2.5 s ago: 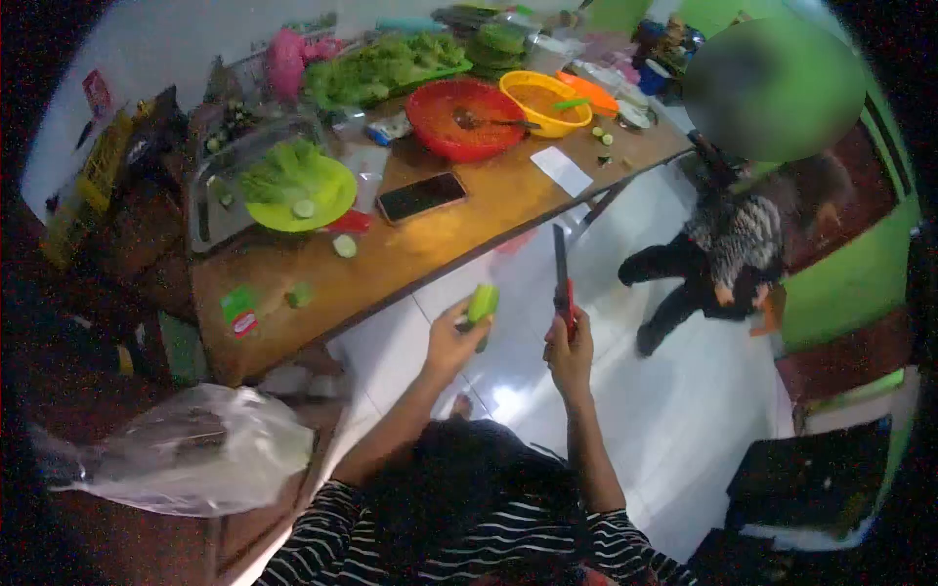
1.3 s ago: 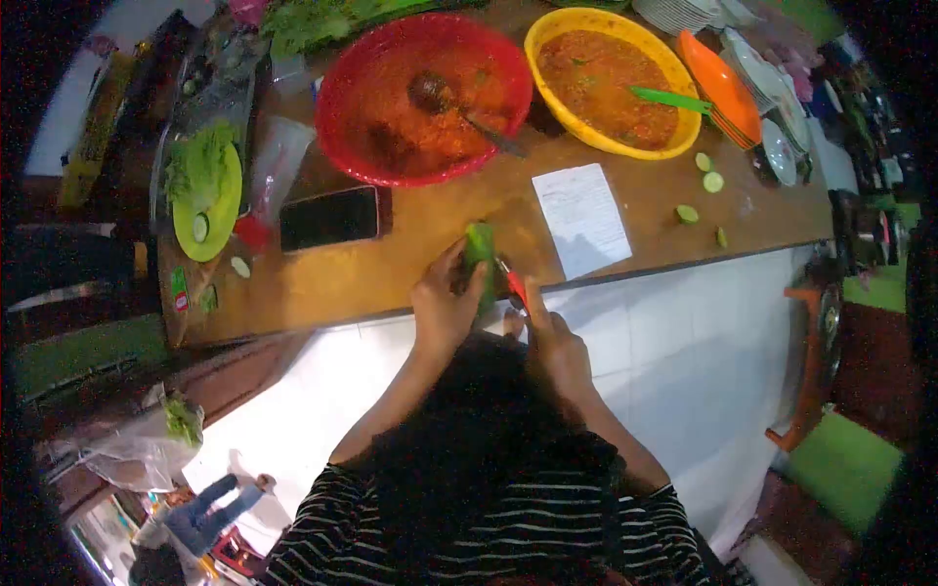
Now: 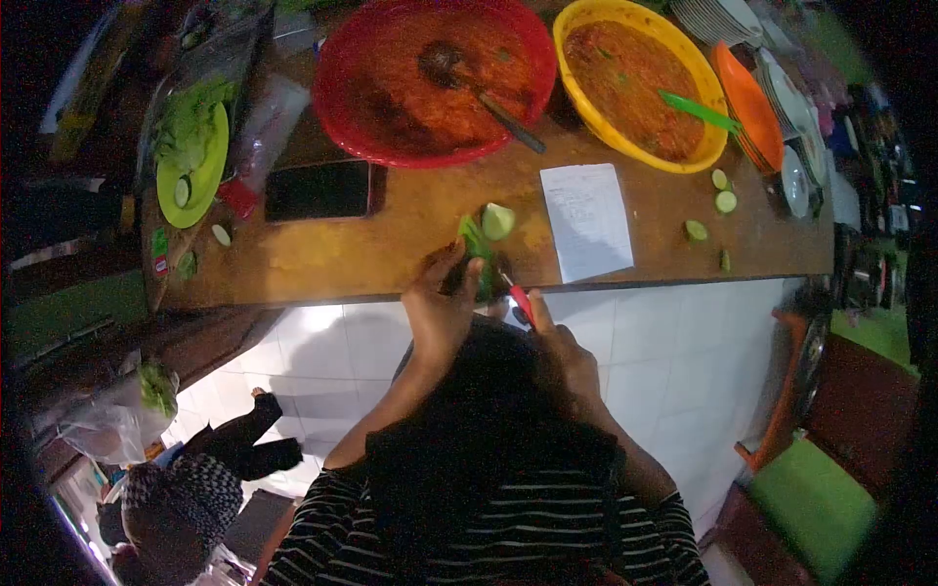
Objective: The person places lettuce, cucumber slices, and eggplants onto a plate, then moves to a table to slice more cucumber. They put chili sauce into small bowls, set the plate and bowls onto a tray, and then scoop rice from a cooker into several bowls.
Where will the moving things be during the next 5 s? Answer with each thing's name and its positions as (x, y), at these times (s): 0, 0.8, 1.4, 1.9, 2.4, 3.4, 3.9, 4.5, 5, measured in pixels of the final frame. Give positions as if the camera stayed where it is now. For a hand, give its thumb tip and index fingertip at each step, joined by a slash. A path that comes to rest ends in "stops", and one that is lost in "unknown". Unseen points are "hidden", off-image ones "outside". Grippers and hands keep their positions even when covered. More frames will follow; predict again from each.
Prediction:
red-handled knife: (513, 292) (508, 289) (516, 300) (513, 307) (511, 310) (508, 297) (507, 308) (497, 310) (496, 311)
cucumber: (476, 255) (476, 252) (473, 253) (477, 263) (473, 263) (465, 255) (459, 265) stops
left hand: (476, 265)/(460, 244) (472, 263)/(460, 243) (472, 264)/(455, 246) (475, 280)/(462, 262) (476, 281)/(463, 267) (464, 268)/(456, 260) (463, 287)/(451, 267) stops
right hand: (537, 349)/(539, 295) (533, 349)/(531, 294) (540, 350)/(537, 303) (540, 357)/(538, 312) (538, 353)/(533, 314) (528, 343)/(533, 301) (528, 355)/(529, 314) (522, 358)/(521, 315) (523, 354)/(517, 316)

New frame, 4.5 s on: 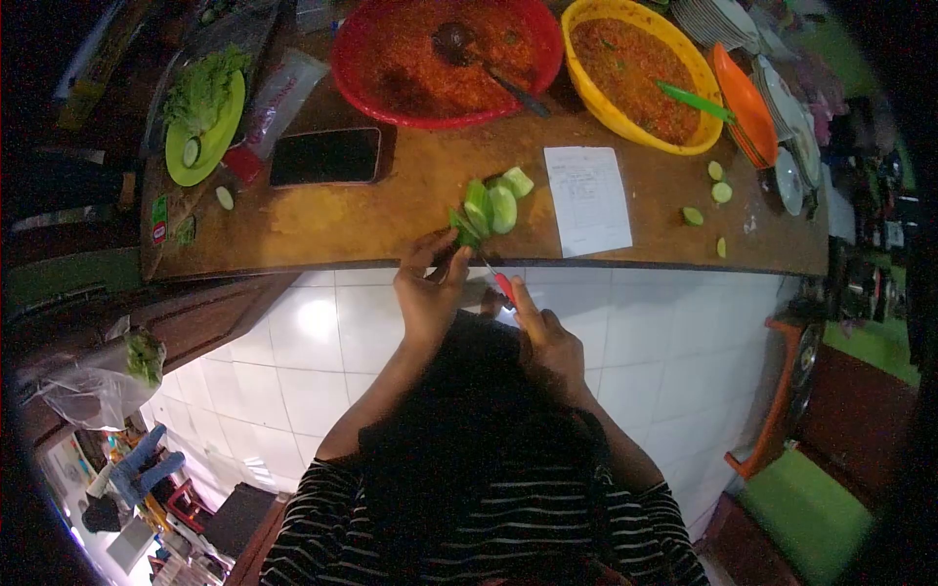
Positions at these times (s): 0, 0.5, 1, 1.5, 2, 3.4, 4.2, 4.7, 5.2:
red-handled knife: (498, 278) (498, 280) (645, 204) (624, 179) (633, 196) stops
cucumber: (462, 231) (464, 231) (458, 228) (449, 223) (443, 231) (453, 247) (386, 256) (182, 224) (189, 216)
cucumber slice: (503, 208) (503, 208) (503, 208) (503, 208) (503, 208) (503, 230) (449, 223) (260, 182) (219, 154)
cucumber slice: (478, 204) (478, 204) (478, 204) (478, 204) (478, 204) (504, 230) (423, 252) (197, 206) (194, 205)
left hand: (466, 252)/(453, 234) (467, 253)/(454, 237) (460, 248)/(449, 219) (458, 238)/(432, 206) (446, 237)/(453, 213) (490, 261)/(470, 222) (420, 254)/(408, 235) (199, 211)/(190, 199) (195, 207)/(196, 198)
right hand: (522, 329)/(523, 280) (524, 324)/(519, 284) (650, 250)/(657, 215) (630, 206)/(638, 193) (521, 232)/(525, 210) (518, 253)/(523, 221) (470, 232)/(468, 208) (262, 178)/(269, 155) (215, 156)/(218, 145)

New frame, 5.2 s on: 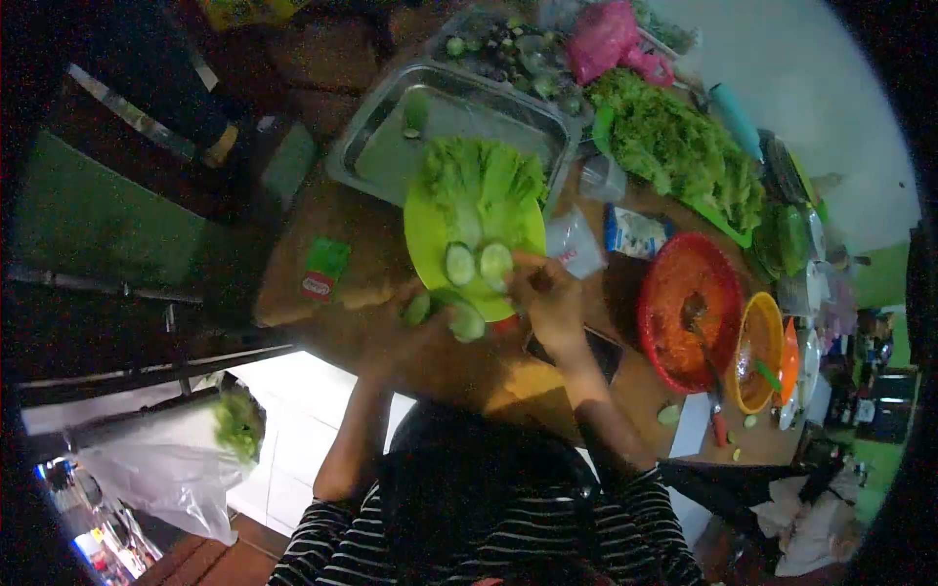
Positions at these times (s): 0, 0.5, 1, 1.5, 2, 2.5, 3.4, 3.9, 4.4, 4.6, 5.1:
cucumber: (418, 308) (421, 315) (422, 312) (421, 308) (416, 313) (468, 309) (736, 261) (662, 248) (640, 188) (595, 181) (485, 172)
lime green plate with lettuce: (475, 234) (475, 234) (475, 234) (475, 234) (475, 234) (475, 234) (480, 229) (478, 229) (457, 236) (428, 231) (405, 212)
cucumber slice: (466, 322) (468, 319) (462, 317) (475, 240) (353, 214) stops
left hand: (449, 314)/(425, 284) (455, 308)/(437, 283) (458, 301)/(440, 284) (442, 293)/(431, 289) (450, 323)/(439, 298) (480, 284)/(487, 254) (446, 267)/(455, 263) (451, 272)/(449, 253) (424, 284)/(422, 268) (393, 270)/(397, 257) (371, 268)/(368, 253)
right hand: (511, 278)/(512, 262) (502, 280)/(508, 260) (466, 310)/(467, 282) (485, 243)/(492, 223) (587, 196)/(594, 183) (492, 336)/(504, 270) (758, 275)/(746, 253) (672, 263)/(673, 238) (660, 192)/(657, 175) (640, 168)/(640, 151) (649, 136)/(659, 127)

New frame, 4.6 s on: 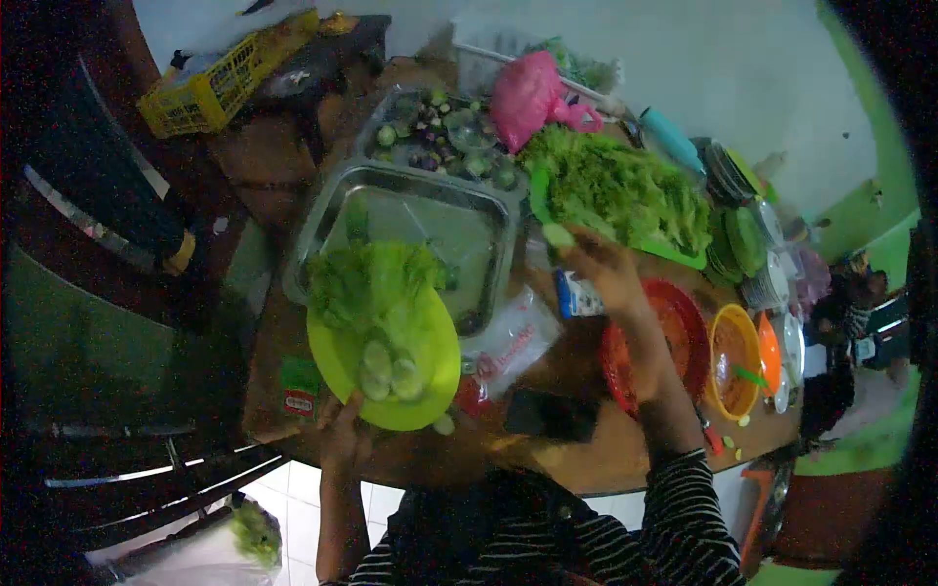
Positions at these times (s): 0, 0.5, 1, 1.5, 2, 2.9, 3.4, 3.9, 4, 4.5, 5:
cucumber: (531, 262) (427, 272) stops
lime green plate with lettuce: (384, 344) (360, 327) (317, 328) (331, 335) (332, 325) (314, 319) (322, 328) (317, 323) (317, 321) (321, 317) (330, 316)
small clear plastic cup: (469, 129) (469, 129) (469, 129) (469, 129) (469, 129) (456, 86) (386, 100) (344, 176) stops
left hand: (359, 390)/(361, 376) (340, 389)/(334, 373) (302, 380)/(297, 365) (318, 389)/(312, 376) (314, 374)/(309, 361) (293, 368)/(296, 357) (334, 397)/(315, 381) (298, 376)/(291, 363) (299, 376)/(292, 361) (300, 369)/(294, 354) (308, 371)/(305, 360)
right hand: (568, 250)/(567, 227) (578, 199)/(587, 184) (560, 181)/(574, 181) (457, 159)/(456, 155) (457, 171)/(442, 154) (450, 88)/(450, 80) (420, 88)/(425, 83) (429, 120)/(428, 105) (433, 120)/(430, 105) (440, 116)/(437, 104) (417, 103)/(411, 117)

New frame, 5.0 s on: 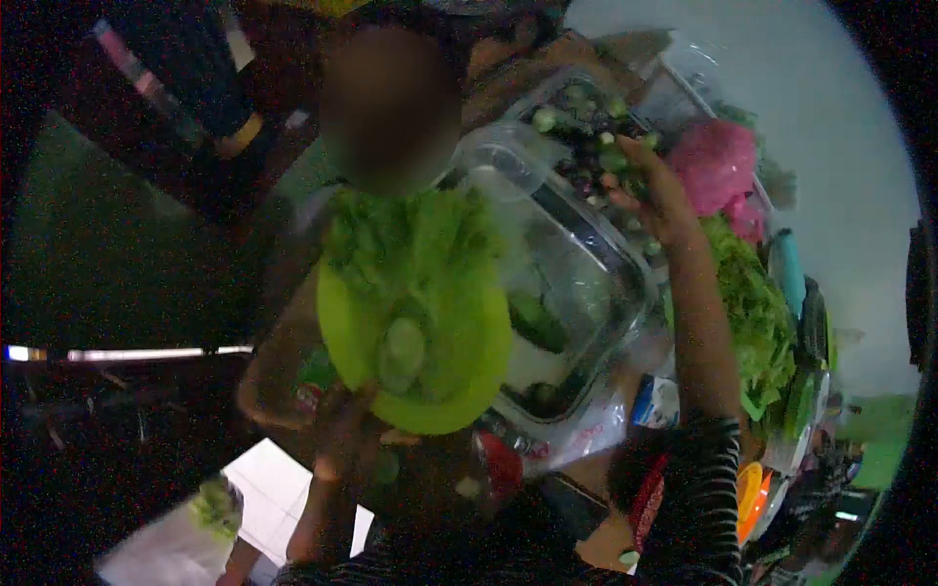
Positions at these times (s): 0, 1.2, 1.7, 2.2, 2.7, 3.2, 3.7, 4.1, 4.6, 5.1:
lime green plate with lettuce: (415, 322) (434, 391) (430, 377) (424, 377) (422, 375) (416, 367) (425, 364) (415, 364) (406, 368) (410, 356)
small round green eggplant: (613, 157) (501, 388) (495, 392) (476, 389) (476, 389) (476, 389) (473, 383) hidden hidden hidden
small round green eggplant: (630, 182) (540, 428) (553, 428) (543, 408) (485, 436) (453, 426) stops
left hand: (372, 388)/(368, 364) (409, 462)/(398, 436) (403, 465)/(398, 413) (399, 447)/(390, 414) (380, 433)/(385, 400) (392, 444)/(387, 415) (383, 425)/(384, 393) (376, 426)/(380, 402) (370, 429)/(371, 401) (366, 423)/(374, 394)
right hand: (627, 141)/(607, 147) (499, 421)/(520, 387) (515, 418)/(532, 390) (534, 431)/(542, 381) (489, 452)/(494, 421) (507, 433)/(529, 397) (477, 404)/(489, 359) (627, 191)/(631, 176) (581, 141)/(578, 118) (566, 278)/(574, 241)

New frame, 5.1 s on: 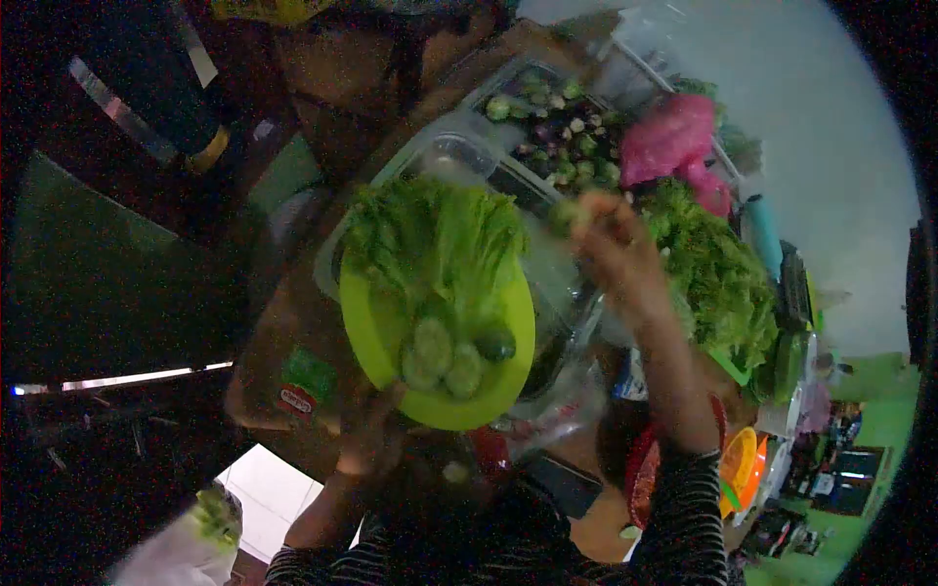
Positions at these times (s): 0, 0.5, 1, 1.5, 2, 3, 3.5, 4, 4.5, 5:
lime green plate with lettuce: (437, 318) (444, 319) (445, 312) (444, 321) (440, 339) (479, 386) (472, 465) (450, 568) outside outside
small round green eggplant: (495, 344) (495, 344) (507, 339) (500, 350) (503, 371) stops
small round pale green eggplant: (566, 218) (502, 304) (514, 339) stops
small round purple eggplant: hidden hidden hidden hidden hidden (533, 420) (500, 513) (490, 375) stops
left hand: (399, 386)/(401, 361) (409, 377)/(408, 357) (413, 373)/(409, 354) (409, 399)/(405, 369) (403, 410)/(403, 390) (428, 446)/(430, 422) (414, 497)/(426, 471) outside/(405, 563) outside outside
right hand: (577, 225)/(577, 202) (511, 327)/(522, 296) (506, 359)/(512, 321) (521, 359)/(526, 331) (570, 134)/(566, 124) (540, 445)/(547, 395) (492, 530)/(512, 499) outside outside outside

